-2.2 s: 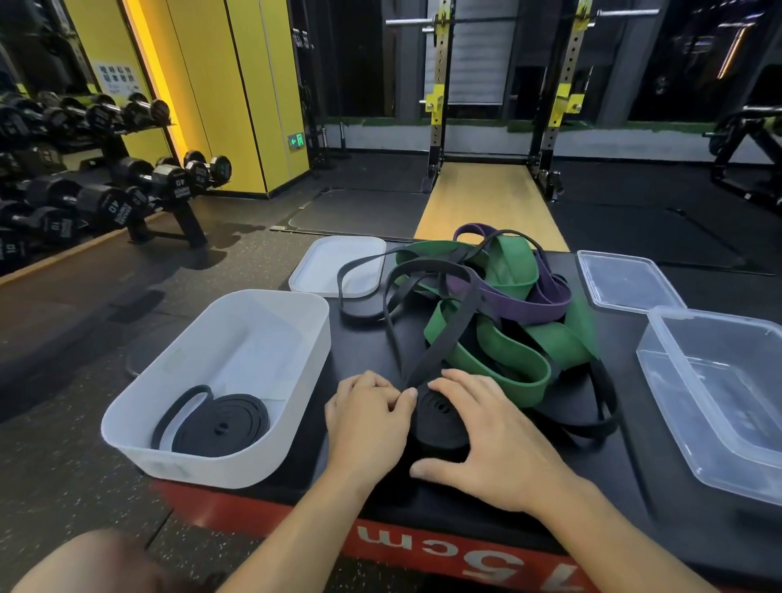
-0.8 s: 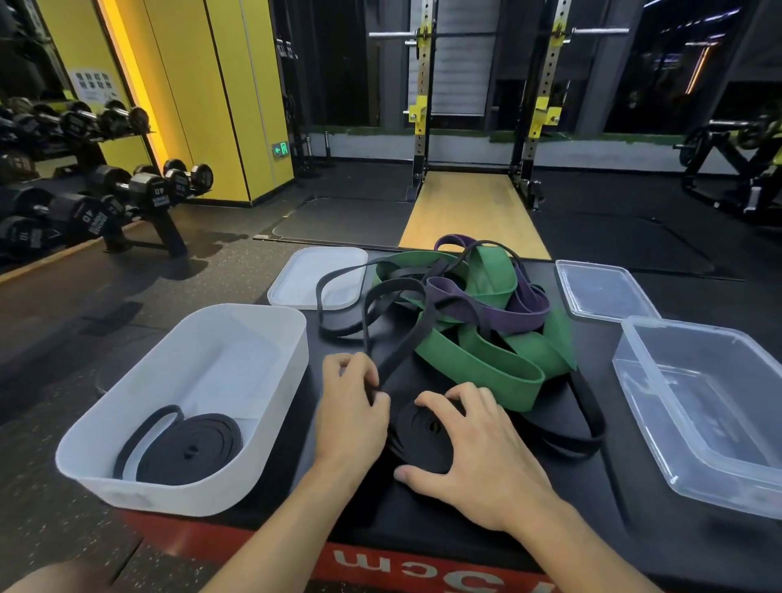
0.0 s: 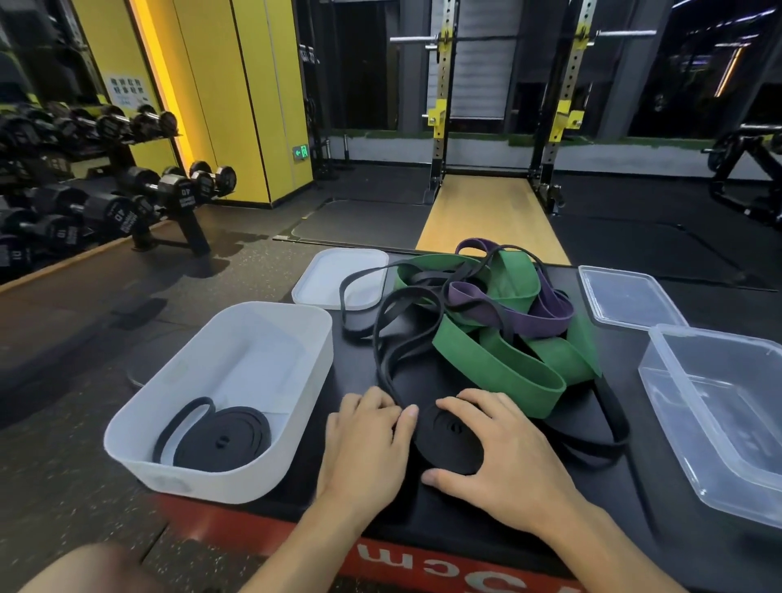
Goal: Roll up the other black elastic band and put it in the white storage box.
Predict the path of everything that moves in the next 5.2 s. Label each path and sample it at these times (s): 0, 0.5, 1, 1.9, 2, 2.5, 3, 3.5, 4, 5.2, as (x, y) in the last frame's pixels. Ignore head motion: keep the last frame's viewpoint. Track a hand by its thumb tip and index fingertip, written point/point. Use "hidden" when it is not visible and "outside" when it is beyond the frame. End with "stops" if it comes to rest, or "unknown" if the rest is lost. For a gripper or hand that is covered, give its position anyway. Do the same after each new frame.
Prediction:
black elastic band (coiled): (447, 437) (428, 438) (435, 442) (442, 459) (440, 459) (435, 444) (434, 457) (436, 455) (440, 456) (271, 339)
left hand: (413, 401)/(409, 429) (408, 405)/(402, 437) (405, 399)/(405, 419) (408, 401)/(404, 426) (410, 402)/(404, 428) (407, 401)/(403, 429) (397, 405)/(401, 405) (432, 424)/(420, 406) (437, 424)/(424, 404) (251, 307)/(271, 313)
right hand: (425, 480)/(434, 396) (394, 477)/(427, 378) (442, 490)/(422, 396) (470, 514)/(418, 402) (461, 515)/(423, 394) (410, 489)/(462, 426) (451, 518)/(427, 378) (458, 523)/(439, 376) (457, 517)/(431, 399) (259, 373)/(285, 325)

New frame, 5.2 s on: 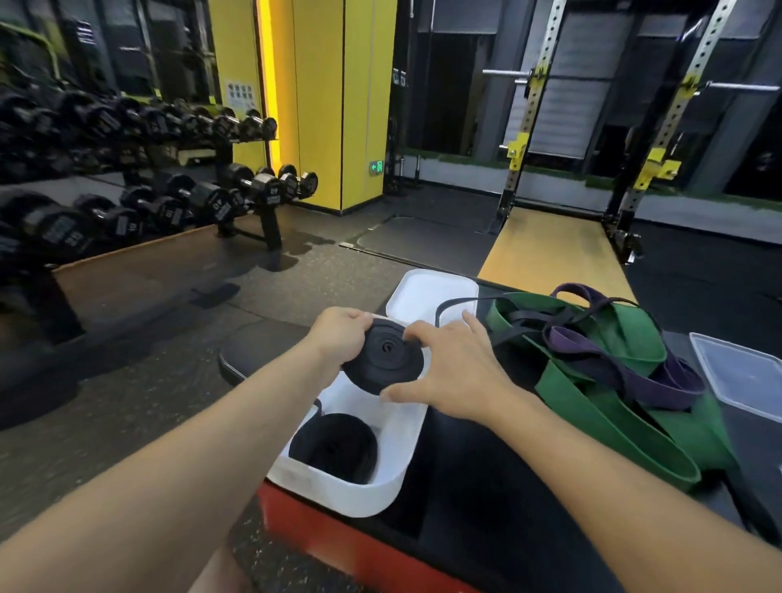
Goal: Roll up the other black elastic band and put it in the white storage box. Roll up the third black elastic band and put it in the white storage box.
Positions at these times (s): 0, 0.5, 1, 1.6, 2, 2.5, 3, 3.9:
black elastic band (coiled): (385, 355) (380, 385) (383, 381) (409, 382) stops
black elastic band (long, loose): (516, 328) (516, 328) (516, 328) (516, 328) (516, 328) (611, 358) (662, 190) (771, 184)
left hand: (367, 319)/(386, 329) (382, 373)/(383, 370) (395, 392)/(394, 373) (435, 330)/(441, 324) (569, 366)/(571, 355) (578, 384)/(596, 374) (638, 271)/(649, 256) (762, 155)/outside
right hand: (381, 390)/(404, 344) (381, 416)/(405, 368) (374, 412)/(424, 390) (491, 362)/(494, 349) (614, 391)/(616, 362) (602, 375)/(609, 362) (698, 132)/(693, 121) (669, 330)/(621, 322)

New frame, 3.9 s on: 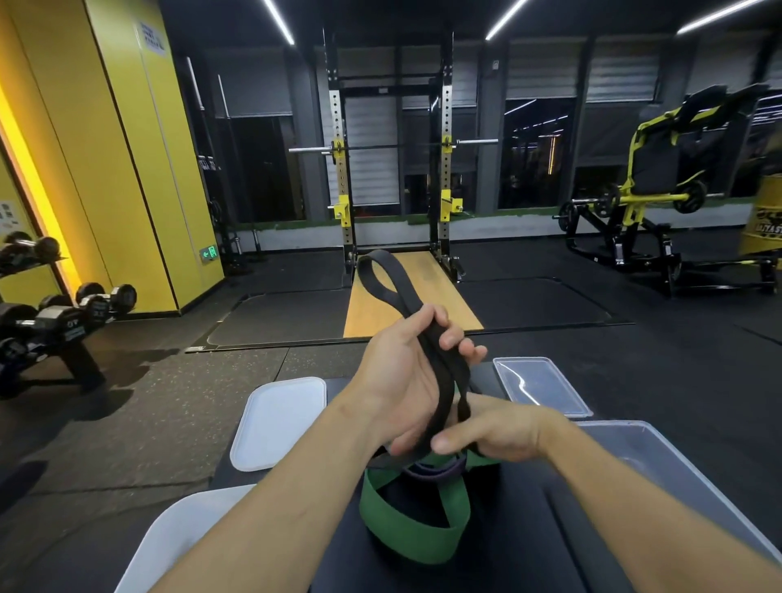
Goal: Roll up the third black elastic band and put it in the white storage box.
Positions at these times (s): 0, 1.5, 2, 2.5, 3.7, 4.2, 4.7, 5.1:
black elastic band (long, loose): (434, 348) (370, 374) (334, 330) (381, 382) (332, 434) (348, 490) stops
green elastic band: (418, 507) (418, 507) (418, 507) (418, 507) (452, 415) (458, 424) (447, 406) (442, 405)
purple elastic band: (436, 468) (436, 468) (436, 468) (436, 468) (442, 458) (426, 452) (416, 465) (420, 423)
left hand: (433, 310)/(442, 327) (393, 360)/(398, 378) (309, 274)/(322, 296) (410, 383)/(388, 415) (350, 406)/(347, 416) (369, 459)/(370, 466) (369, 458)/(369, 465) (369, 470)/(363, 476)
right hand: (429, 450)/(405, 442) (418, 331)/(395, 344) (392, 416)/(397, 436) (356, 309)/(369, 325) (437, 363)/(459, 349) (509, 405)/(504, 405) (442, 476)/(437, 458) (467, 429)/(451, 408)

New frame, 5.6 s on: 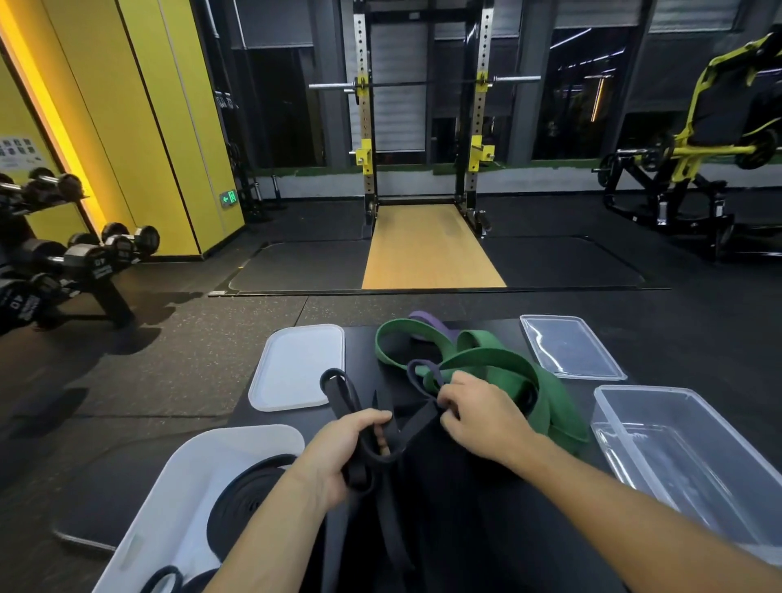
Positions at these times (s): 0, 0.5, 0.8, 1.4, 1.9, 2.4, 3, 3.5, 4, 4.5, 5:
black elastic band (long, loose): (373, 446) (393, 414) (364, 428) (378, 484) (362, 454) (435, 547) (436, 536) (408, 544) (422, 522) (418, 536) (408, 529)
purple elastic band: (425, 373) (453, 415) stops
left hand: (393, 422)/(390, 430) (404, 353)/(397, 378) (388, 319)/(362, 350) (414, 356)/(386, 279) (489, 537)/(491, 507) (441, 583)/(419, 522) (407, 559)/(398, 532) (375, 555)/(376, 516) (405, 567)/(407, 501) (397, 562)/(394, 494) (368, 559)/(377, 546)
right hand: (443, 415)/(444, 412) (392, 507)/(396, 498) (457, 525)/(475, 530) (465, 571)/(471, 582) (479, 584)/(481, 584) (473, 566)/(460, 505) (500, 529)/(496, 505) (501, 559)/(478, 484) (516, 514)/(514, 483) (513, 504)/(515, 495) (528, 497)/(541, 527)

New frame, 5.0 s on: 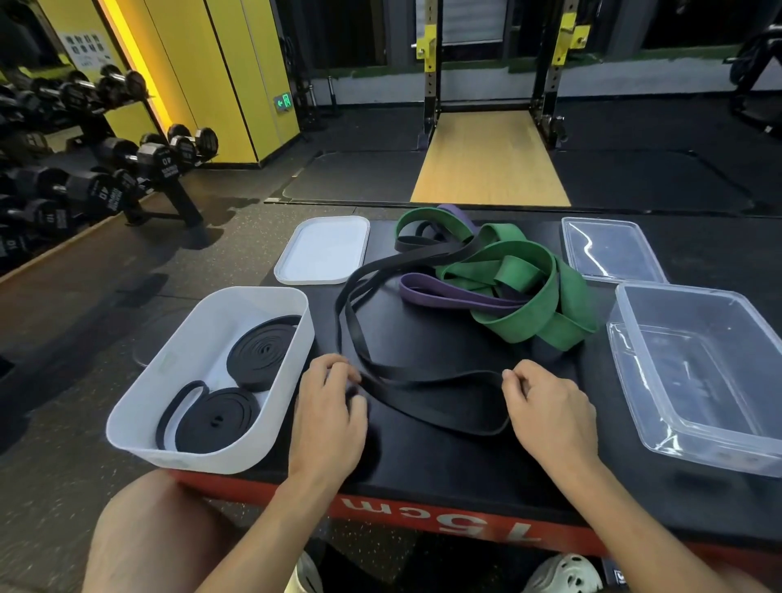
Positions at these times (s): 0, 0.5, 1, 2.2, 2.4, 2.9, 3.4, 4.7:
black elastic band (long, loose): (391, 379) (407, 384) (408, 377) (426, 372) (420, 368) (408, 368) (369, 347) (376, 353)
left hand: (353, 396)/(361, 387) (388, 376)/(396, 373) (382, 370)/(380, 367) (417, 367)/(392, 372) (395, 368)/(401, 357) (350, 366)/(368, 353) (490, 426)/(494, 387) (484, 403)/(491, 395)
right hand: (512, 370)/(520, 396) (505, 364)/(501, 370) (487, 385)/(519, 398) (503, 396)/(525, 416) (511, 390)/(537, 410) (500, 400)/(531, 414) (490, 414)/(510, 422) (493, 413)/(485, 391)

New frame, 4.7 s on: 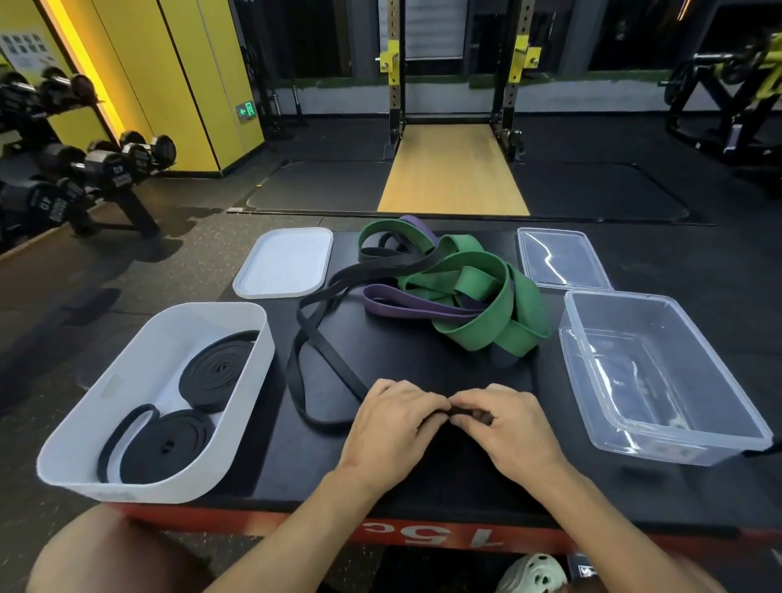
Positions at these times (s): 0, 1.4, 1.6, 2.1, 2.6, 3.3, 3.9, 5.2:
black elastic band (long, loose): (336, 367) (330, 358) (331, 361) (327, 360) (326, 360) (325, 359) (323, 356) (321, 355)
left hand: (444, 412)/(450, 403) (432, 412)/(454, 395) (434, 414)/(450, 399) (436, 419)/(428, 394) (436, 412)/(442, 395) (424, 416)/(436, 399) (427, 420)/(432, 410) (429, 420)/(422, 407)
right hand: (453, 421)/(445, 400) (442, 424)/(450, 409) (440, 418)/(449, 406) (441, 420)/(450, 407) (434, 422)/(452, 408) (427, 435)/(455, 422) (427, 435)/(447, 421) (420, 432)/(433, 420)

